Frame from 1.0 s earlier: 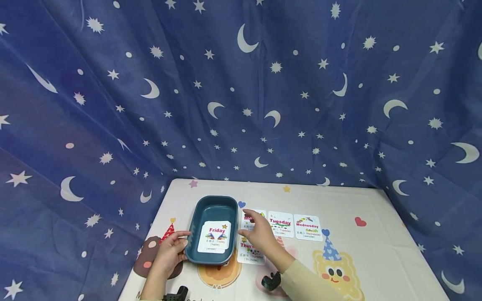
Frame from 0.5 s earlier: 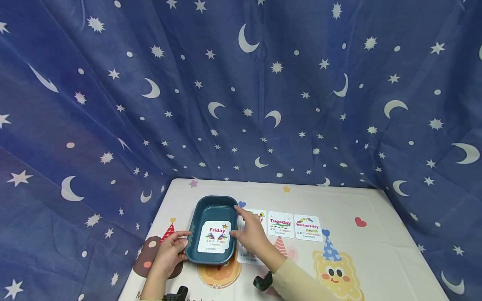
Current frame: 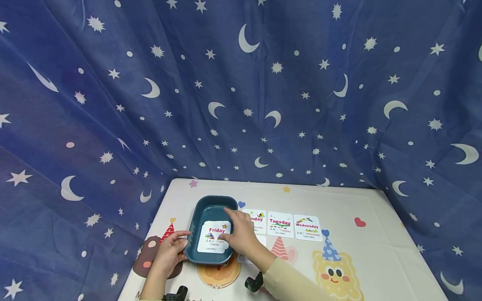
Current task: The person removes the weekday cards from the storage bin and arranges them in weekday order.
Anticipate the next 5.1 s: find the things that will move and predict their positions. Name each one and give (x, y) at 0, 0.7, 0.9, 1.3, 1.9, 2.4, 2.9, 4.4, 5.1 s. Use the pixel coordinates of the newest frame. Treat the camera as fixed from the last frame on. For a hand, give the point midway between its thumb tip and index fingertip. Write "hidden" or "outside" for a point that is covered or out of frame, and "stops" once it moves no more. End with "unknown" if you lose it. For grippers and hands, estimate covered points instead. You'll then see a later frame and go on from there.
right hand: (221, 222) (213, 224) (210, 226) (207, 228) (208, 232) (211, 234) (212, 233) (209, 233) (211, 227)

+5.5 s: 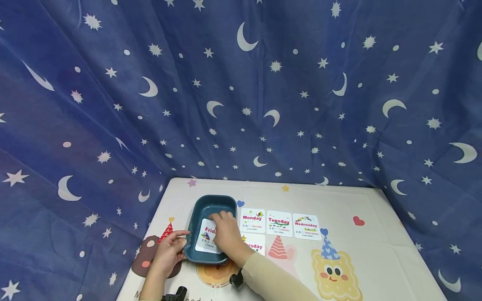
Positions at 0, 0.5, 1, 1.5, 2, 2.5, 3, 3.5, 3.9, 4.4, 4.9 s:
Friday card: (211, 237) (212, 235) (215, 231) (223, 230) (237, 231) (252, 234) (265, 239) (273, 245) (278, 248) (280, 249) (282, 250)
right hand: (212, 226) (216, 220) (220, 217) (227, 217) (240, 218) (254, 222) (266, 227) (274, 232) (278, 235) (280, 235) (281, 238)

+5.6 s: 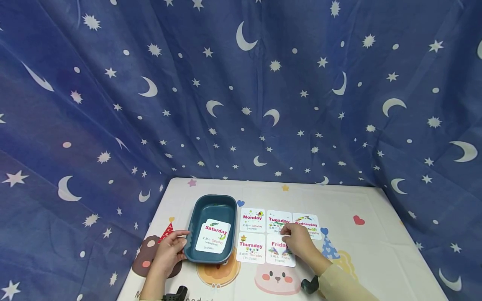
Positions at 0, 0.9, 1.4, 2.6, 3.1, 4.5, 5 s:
right hand: (281, 237) (282, 238) (283, 238) (283, 233) (280, 226) (252, 222) (240, 220)

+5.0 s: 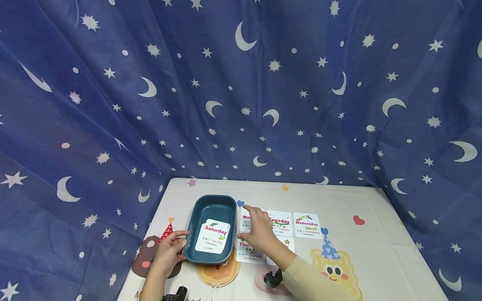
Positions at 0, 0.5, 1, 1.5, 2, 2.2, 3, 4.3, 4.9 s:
right hand: (239, 220) (230, 219) (218, 222) (209, 227) (203, 226) (204, 226) (211, 227) (211, 230) (210, 231)

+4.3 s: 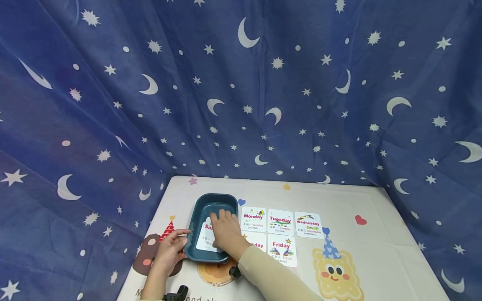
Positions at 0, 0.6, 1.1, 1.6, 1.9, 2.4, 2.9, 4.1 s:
right hand: (212, 229) (211, 230) (210, 230) (211, 227) (212, 226) (212, 226) (211, 225) (215, 218)

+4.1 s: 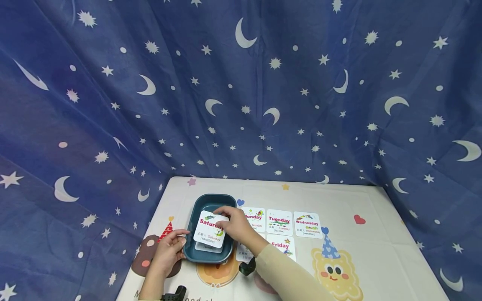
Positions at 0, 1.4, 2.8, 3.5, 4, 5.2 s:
Saturday card: (211, 230) (233, 227) (270, 238) (286, 244) (299, 246) (313, 252)
right hand: (214, 218) (235, 215) (271, 226) (288, 232) (298, 233) (311, 240)

